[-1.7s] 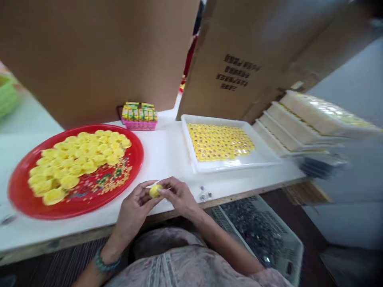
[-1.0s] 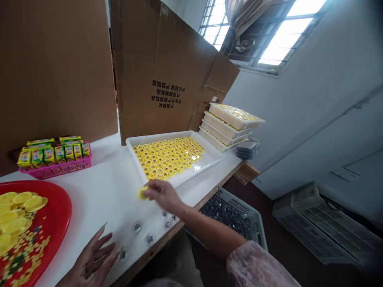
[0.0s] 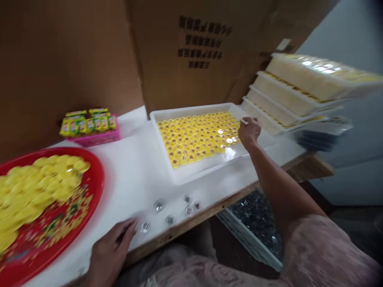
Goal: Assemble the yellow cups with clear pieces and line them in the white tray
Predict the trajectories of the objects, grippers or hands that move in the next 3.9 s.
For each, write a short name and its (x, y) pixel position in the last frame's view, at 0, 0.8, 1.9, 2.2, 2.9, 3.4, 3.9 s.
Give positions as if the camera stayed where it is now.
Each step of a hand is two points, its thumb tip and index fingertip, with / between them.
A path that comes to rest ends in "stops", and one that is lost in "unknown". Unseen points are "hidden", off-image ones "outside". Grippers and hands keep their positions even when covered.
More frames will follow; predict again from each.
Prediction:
yellow plastic cup: hidden outside (20, 243) (26, 258) (71, 254) (90, 246) (83, 248)
clear round plastic piece: hidden (135, 235) (19, 246) (36, 248) (79, 247) (91, 244) (85, 246)
left hand: (131, 230)/(133, 221) outside (29, 243)/(39, 223) (20, 265)/(46, 236) (70, 252)/(88, 227) (84, 250)/(101, 225) (77, 255)/(92, 228)

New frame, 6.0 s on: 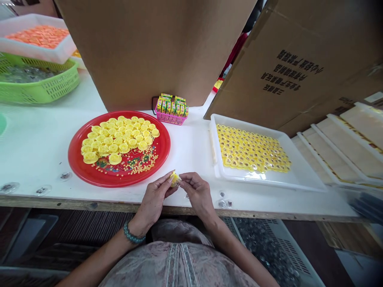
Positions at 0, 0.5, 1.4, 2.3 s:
left hand: (174, 178)/(176, 170) (177, 181)/(178, 170) (180, 183)/(178, 172) (184, 185)/(178, 170)
right hand: (180, 180)/(178, 178) (182, 179)/(178, 177) (182, 190)/(181, 177) (187, 181)/(181, 178)

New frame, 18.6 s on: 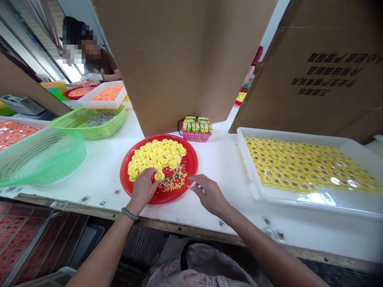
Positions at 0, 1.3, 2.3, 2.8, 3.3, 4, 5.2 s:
yellow plastic cup: (159, 176) (200, 194) (185, 199) (183, 203) (198, 206) (207, 207) (218, 209)
clear round plastic piece: hidden (222, 223) (222, 223) (198, 212) (208, 207) (207, 205) (217, 207)
left hand: (161, 178)/(158, 173) (205, 194)/(205, 187) (185, 194)/(185, 193) (184, 197)/(184, 193) (197, 202)/(198, 198) (206, 205)/(207, 196) (227, 217)/(210, 189)
right hand: (191, 186)/(187, 179) (230, 224)/(222, 221) (207, 216)/(198, 213) (199, 213)/(195, 211) (216, 208)/(215, 205) (211, 204)/(208, 201) (217, 212)/(215, 203)

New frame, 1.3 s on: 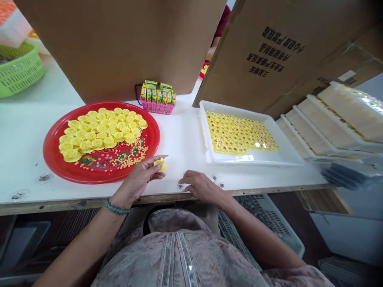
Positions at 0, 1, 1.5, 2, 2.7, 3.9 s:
yellow plastic cup: (160, 165) (143, 172) (141, 176) (157, 176) (167, 175) (176, 176)
clear round plastic piece: (181, 187) (181, 187) (158, 182) (167, 175) (167, 174) (176, 174)
left hand: (165, 164)/(165, 158) (143, 167)/(144, 166) (142, 170)/(144, 167) (156, 172)/(158, 168) (165, 173)/(168, 166) (183, 180)/(171, 159)
right hand: (187, 186)/(181, 185) (167, 184)/(158, 183) (158, 182)/(155, 181) (174, 174)/(173, 172) (171, 172)/(168, 170) (175, 178)/(174, 170)

